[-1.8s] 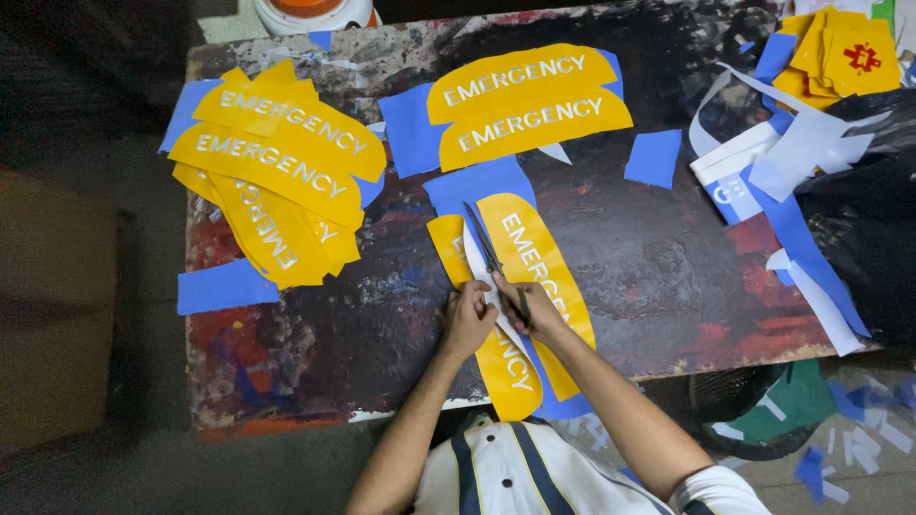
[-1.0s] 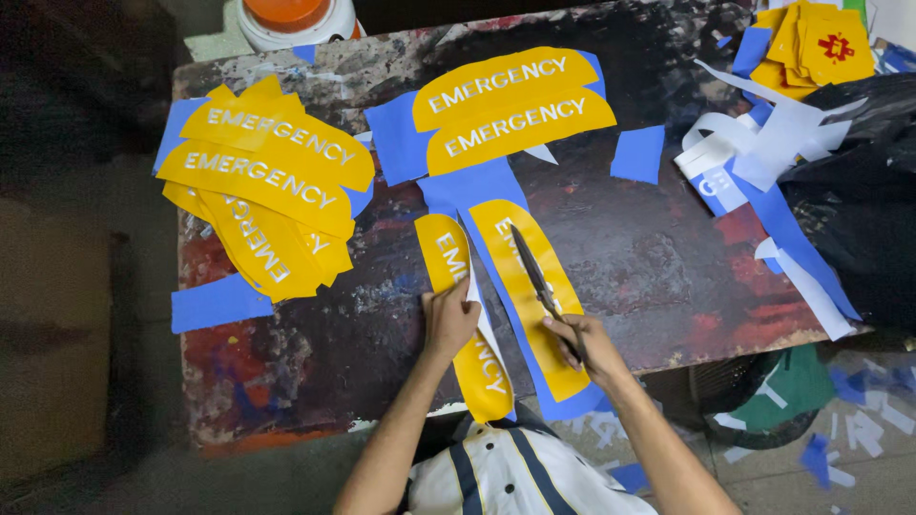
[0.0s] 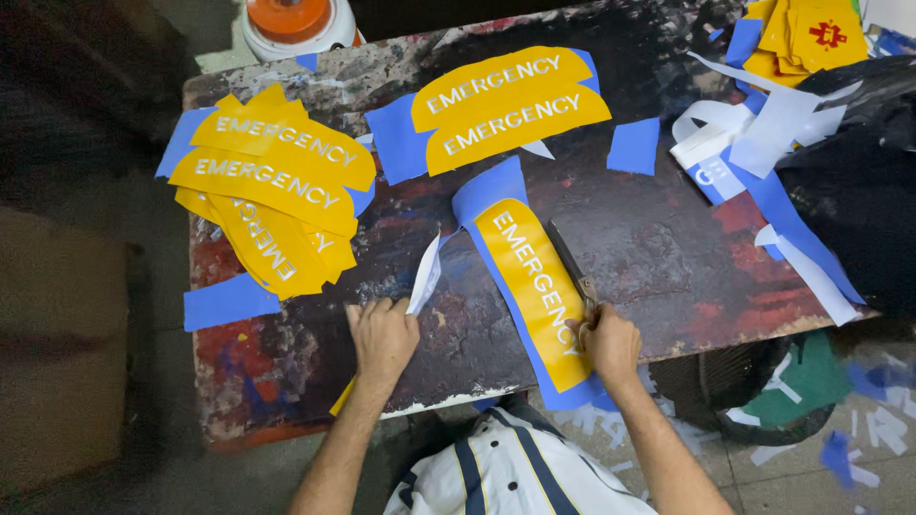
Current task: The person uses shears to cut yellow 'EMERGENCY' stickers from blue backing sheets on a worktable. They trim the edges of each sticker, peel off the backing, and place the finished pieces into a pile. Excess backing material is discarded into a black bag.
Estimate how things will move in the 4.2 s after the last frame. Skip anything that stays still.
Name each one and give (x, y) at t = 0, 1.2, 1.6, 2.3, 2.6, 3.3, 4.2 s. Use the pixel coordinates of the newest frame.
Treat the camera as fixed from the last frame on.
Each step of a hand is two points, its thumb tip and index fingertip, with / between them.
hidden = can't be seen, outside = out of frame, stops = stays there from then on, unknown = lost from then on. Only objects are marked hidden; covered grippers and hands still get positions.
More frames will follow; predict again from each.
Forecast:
large metal shears: (580, 280) (636, 321) (566, 343) (535, 347) (522, 329) (507, 312) (543, 232)
yellow EMERGENCY sticker: (408, 308) (407, 347) (399, 352) (399, 354) (398, 352) (395, 356) (418, 334)
yellow EMERGENCY sticker: (537, 290) (537, 290) (537, 290) (537, 290) (537, 290) (537, 290) (619, 289)
left hand: (407, 315)/(404, 309) (484, 280)/(473, 261) (460, 281)/(463, 267) (465, 283)/(461, 265) (464, 283)/(447, 258) (460, 285)/(443, 261) (446, 276)/(446, 252)
right hand: (572, 320)/(595, 320) (636, 361)/(660, 375) (570, 378)/(593, 395) (545, 366)/(556, 394) (534, 347)/(552, 370) (513, 327)/(541, 343) (545, 266)/(576, 261)

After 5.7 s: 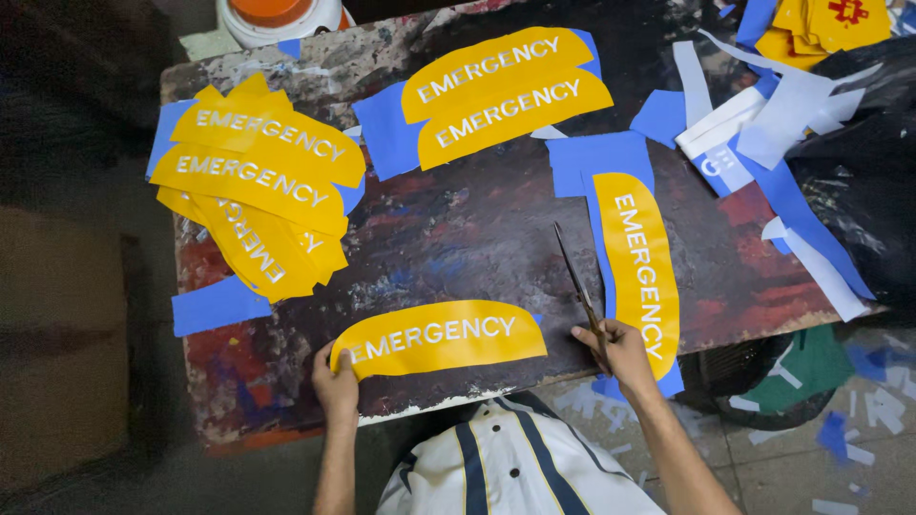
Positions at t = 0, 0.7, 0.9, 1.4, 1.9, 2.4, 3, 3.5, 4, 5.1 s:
large metal shears: (584, 296) (594, 339) (589, 351) (576, 392) (556, 384) (541, 366) (535, 358) (603, 287) (591, 274) (723, 333)
yellow EMERGENCY sticker: (439, 338) (433, 343) (427, 345) (432, 351) (430, 352) (427, 351) (426, 352) (447, 348) (375, 293) (247, 191)
small blue backing scrap: hidden hidden (535, 330) (525, 299) (527, 297) (527, 295) (528, 296) (533, 291) (533, 291) (648, 427)
left hand: (346, 346)/(337, 337) (538, 338)/(543, 311) (519, 333)/(529, 321) (514, 315)/(506, 302) (507, 312)/(504, 299) (507, 310)/(503, 298) (506, 312)/(503, 299) (458, 338)/(441, 307) (351, 291)/(345, 285) (629, 459)/(648, 446)
right hand: (576, 331)/(595, 347) (584, 371)/(599, 388) (581, 385)/(594, 399) (590, 423)/(592, 453) (560, 412)/(572, 434) (539, 383)/(546, 408) (532, 381)/(540, 405) (594, 323)/(610, 340) (584, 325)/(595, 313) (696, 371)/(700, 369)

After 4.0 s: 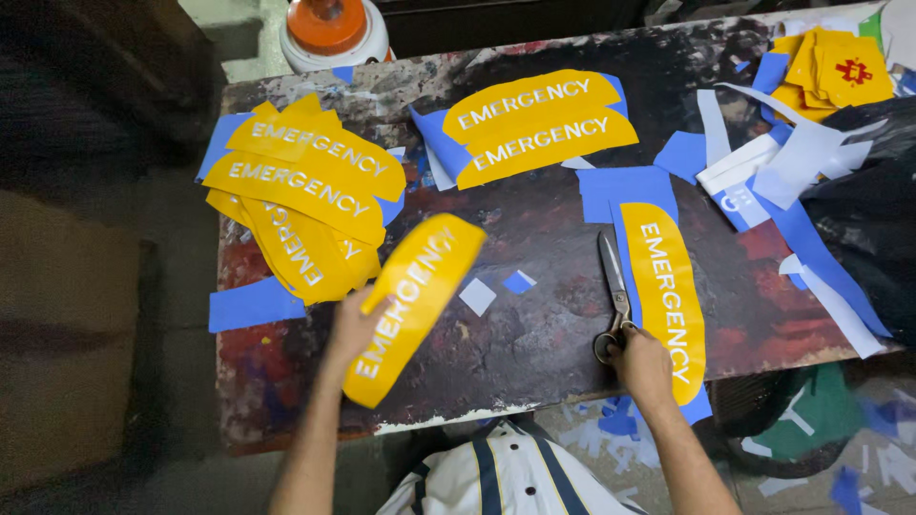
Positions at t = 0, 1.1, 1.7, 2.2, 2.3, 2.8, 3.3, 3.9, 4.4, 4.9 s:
large metal shears: (618, 298) (749, 359) (798, 403) (744, 358) (727, 349) (653, 343) (608, 352) (688, 353) (730, 376) (664, 405)
yellow EMERGENCY sticker: (412, 305) (299, 201) stops
yellow EMERGENCY sticker: (666, 298) (666, 298) (659, 310) (567, 272) (565, 273) (559, 269) (556, 267) (539, 252) (531, 312) (534, 317)
small blue backing scrap: (518, 282) (670, 448) hidden hidden hidden hidden hidden hidden hidden hidden
left hand: (391, 301)/(384, 296) (660, 479)/(678, 468) (648, 311)/(660, 266) (543, 343)/(541, 295) (541, 353)/(538, 301) (535, 379)/(529, 307) (507, 341)/(524, 321) (537, 295)/(534, 293) (637, 318)/(627, 314) (642, 310)/(639, 301)
right hand: (611, 347)/(622, 335) (723, 396)/(727, 394) (767, 441)/(770, 436) (723, 402)/(729, 396) (706, 394)/(710, 388) (638, 393)/(644, 387) (605, 401)/(612, 394) (675, 405)/(682, 400) (704, 423)/(714, 423) (649, 453)/(656, 455)

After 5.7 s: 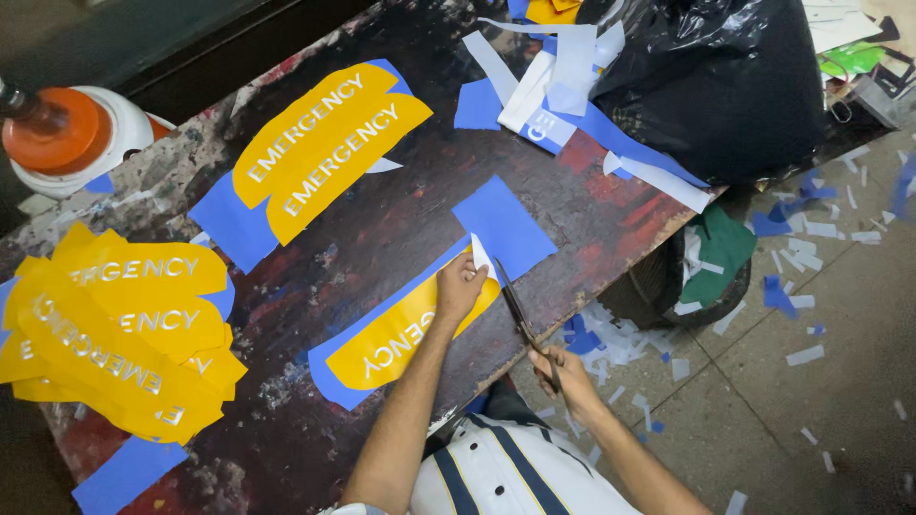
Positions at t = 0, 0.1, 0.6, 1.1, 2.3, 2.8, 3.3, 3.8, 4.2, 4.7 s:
large metal shears: (525, 329) (522, 324) (521, 323) (517, 308) (503, 282) (561, 309) (517, 358) (508, 383) (511, 392) (516, 417)
yellow EMERGENCY sticker: (409, 328) (409, 327) (408, 327) (408, 327) (406, 330) (384, 291) (369, 304) stops
left hand: (486, 266)/(482, 262) (486, 266)/(481, 262) (486, 267)/(481, 262) (486, 269)/(481, 265) (482, 274)/(482, 259) (460, 339)/(464, 331) (470, 365)/(435, 340) (439, 359)/(434, 332) (449, 358)/(435, 350) (438, 352)/(431, 341)
right hand: (533, 352)/(541, 368) (531, 347)/(537, 364) (526, 347)/(543, 367) (524, 326)/(539, 350) (509, 305)/(528, 326) (564, 331)/(577, 354) (524, 379)/(539, 398) (521, 410)/(539, 425) (525, 419)/(544, 435) (531, 436)/(545, 463)

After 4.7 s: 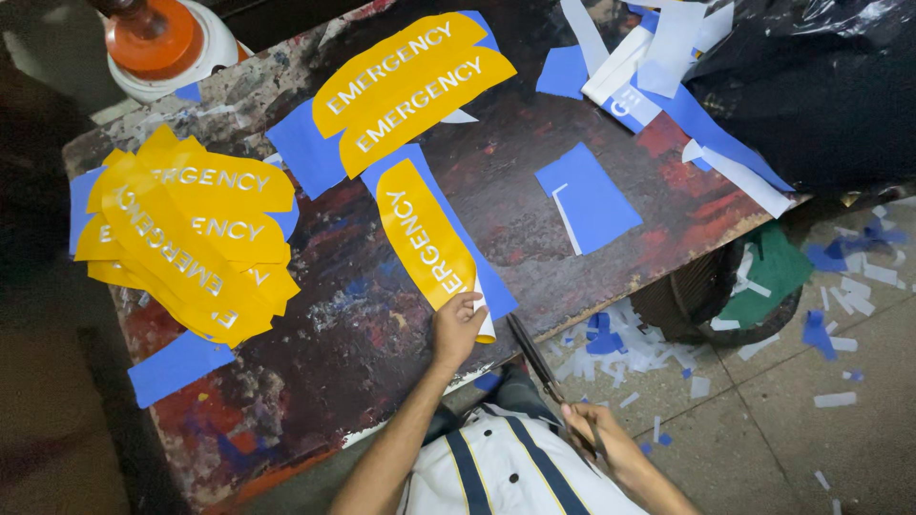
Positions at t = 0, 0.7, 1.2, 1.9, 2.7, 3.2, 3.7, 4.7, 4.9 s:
large metal shears: (552, 386) (527, 376) (515, 363) (517, 359) (506, 340) (508, 341) (495, 326) (487, 324) (495, 332)
left hand: (484, 310)/(479, 298) (480, 311)/(478, 300) (476, 312)/(476, 302) (470, 306)/(466, 301) (470, 309)/(464, 301) (469, 310)/(462, 303) (469, 313)/(460, 307) (467, 310)/(464, 306) (458, 281)/(447, 284)
right hand: (565, 407)/(573, 435) (532, 395)/(546, 419) (519, 380)/(537, 405) (522, 382)/(542, 404) (511, 359)/(533, 384) (512, 363)/(535, 381) (500, 343)/(520, 366) (484, 334)/(502, 355) (486, 335)/(503, 355)

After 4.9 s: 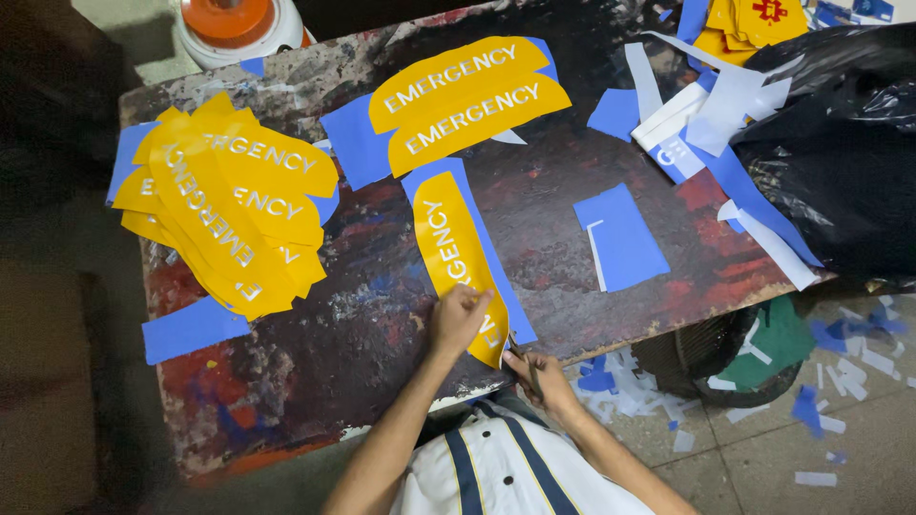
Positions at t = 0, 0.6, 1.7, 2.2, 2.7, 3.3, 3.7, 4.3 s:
large metal shears: (518, 353) (520, 368) (505, 348) (506, 350) (496, 330) (485, 313) (482, 312) (471, 285)
yellow EMERGENCY sticker: (458, 265) (465, 304) (461, 309) (460, 307) (454, 300) (457, 308) stops
left hand: (490, 296)/(477, 297) (478, 289)/(468, 268) (462, 292)/(459, 271) stops
right hand: (509, 355)/(522, 377) (524, 387)/(537, 410) (505, 372)/(521, 396) (502, 374)/(514, 398) (494, 350)/(498, 377) (487, 323)/(489, 353) (477, 329)/(494, 354) (467, 301)/(471, 321)

